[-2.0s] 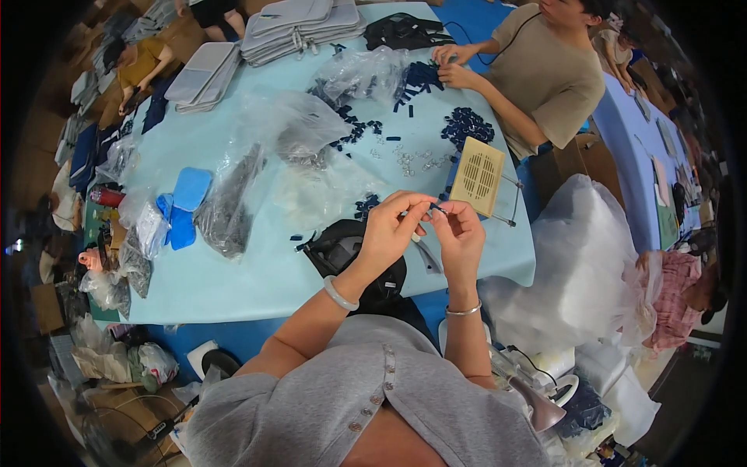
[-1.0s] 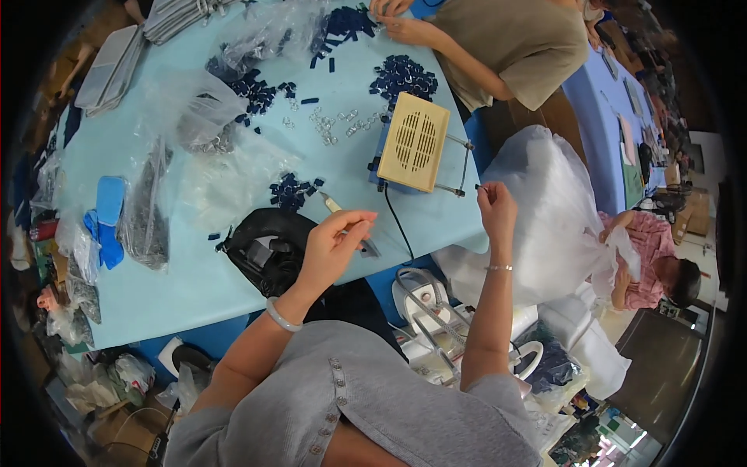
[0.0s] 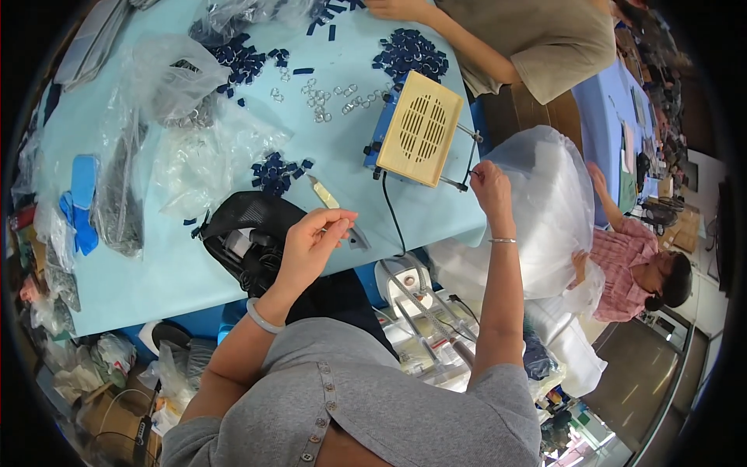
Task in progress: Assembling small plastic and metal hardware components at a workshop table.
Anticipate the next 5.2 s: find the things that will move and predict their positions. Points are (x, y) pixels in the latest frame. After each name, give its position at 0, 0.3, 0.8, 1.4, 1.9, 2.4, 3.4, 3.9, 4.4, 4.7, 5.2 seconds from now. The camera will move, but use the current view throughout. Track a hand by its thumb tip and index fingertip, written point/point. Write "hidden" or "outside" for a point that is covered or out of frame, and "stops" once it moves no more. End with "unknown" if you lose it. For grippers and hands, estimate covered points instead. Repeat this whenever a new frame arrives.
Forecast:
navy tab with metal ring: (470, 172) (468, 170) (469, 172) (466, 171) (382, 195) (345, 195) (297, 192) (272, 206) (271, 190) (286, 169) hidden
left hand: (344, 223)/(352, 216) (345, 223)/(353, 216) (345, 223)/(353, 216) (357, 218)/(364, 206) (364, 197)/(364, 186) (332, 206)/(333, 185) (266, 186)/(273, 187) (262, 203)/(257, 196) (262, 190)/(259, 185) (249, 195)/(249, 183) (243, 214)/(246, 207)
right hand: (475, 174)/(479, 172) (473, 171)/(478, 169) (473, 173)/(478, 170) (471, 173)/(470, 175) (381, 199)/(381, 192) (355, 197)/(346, 189) (312, 197)/(307, 188) (279, 207)/(281, 200) (279, 190)/(281, 186) (292, 168)/(296, 164) (274, 74)/(277, 73)

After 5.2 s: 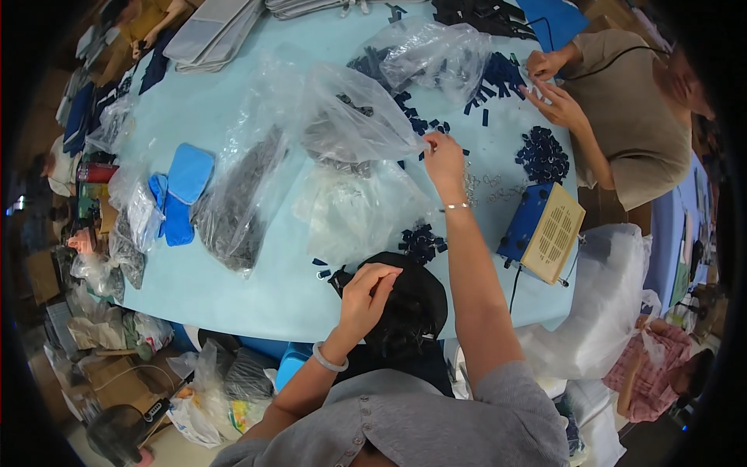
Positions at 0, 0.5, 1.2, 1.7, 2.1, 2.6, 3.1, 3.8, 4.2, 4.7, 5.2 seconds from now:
small navy strip tab: hidden hidden (424, 134) (437, 210) (375, 294) (370, 296) (374, 301) (375, 300) (375, 300) (372, 301) (381, 300)
folded navy tab with metal ring: hidden hidden hidden hidden hidden hidden hidden hidden hidden (435, 246) (450, 257)
left hand: (392, 276)/(396, 270) (392, 278)/(396, 272) (382, 279)/(387, 272) (402, 243)/(410, 231) (373, 300)/(378, 288) (366, 301)/(371, 289) (371, 307)/(375, 294) unknown
right hand: (424, 141)/(427, 140) (417, 137)/(423, 134) (426, 143)/(428, 135) (451, 208)/(447, 201) (390, 298)/(385, 294) (433, 269)/(431, 262) (412, 298)/(413, 290) (420, 292)/(420, 286) (457, 260)/(458, 257) (440, 249)/(441, 243) (455, 263)/(452, 254)

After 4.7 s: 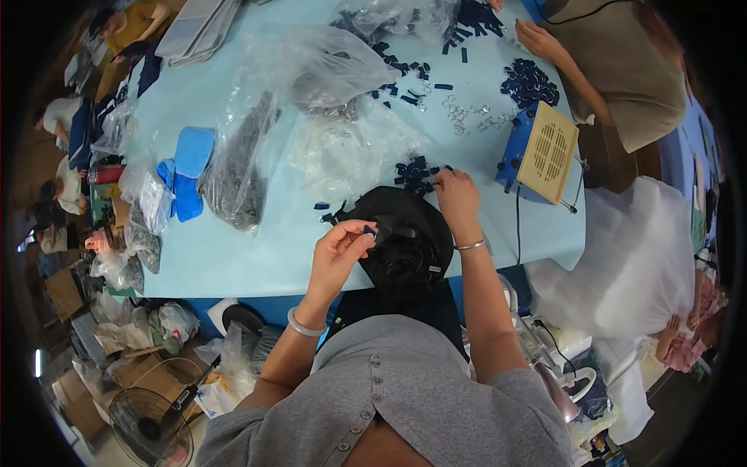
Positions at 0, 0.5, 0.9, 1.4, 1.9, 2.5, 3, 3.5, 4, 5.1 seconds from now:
small navy strip tab: (370, 231) (378, 226) (384, 219) (452, 180) (466, 163) (451, 104) (441, 98) (432, 128) (430, 172) (427, 189)
folded navy tab with metal ring: (434, 182) (444, 182) (448, 191) (460, 183) (471, 166) hidden hidden hidden hidden hidden
left hand: (367, 238)/(370, 225) (375, 233)/(378, 222) (382, 219)/(390, 210) (452, 176)/(451, 176) (467, 161)/(463, 162) (449, 103)/(447, 104) (437, 98)/(436, 100) (426, 127)/(424, 127) (426, 174)/(427, 173) (423, 190)/(420, 191)
right hand: (440, 185)/(440, 179) (451, 186)/(447, 179) (455, 194)/(453, 189) (462, 190)/(465, 181) (475, 169)/(481, 161) (467, 131)/(459, 120) (453, 137)/(445, 128) (436, 182)/(426, 175) (440, 185)/(440, 169) (432, 198)/(432, 196)

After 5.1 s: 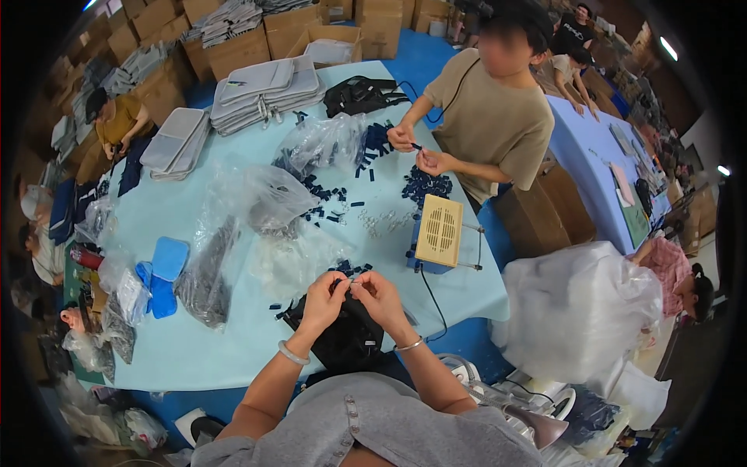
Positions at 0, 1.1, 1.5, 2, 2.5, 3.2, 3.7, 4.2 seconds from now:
small navy strip tab: (350, 280) (347, 296) (353, 288) (339, 314) (353, 285) (351, 293) stops
left hand: (347, 281)/(346, 283) (343, 295)/(342, 293) (340, 293)/(345, 283) (332, 311)/(335, 311) (351, 290)/(352, 277) (344, 294)/(347, 296) stops
right hand: (354, 286)/(355, 285) (351, 300)/(352, 299) (359, 293)/(360, 288) (346, 311)/(346, 310) (365, 288)/(366, 281) (355, 295)/(357, 290) stops

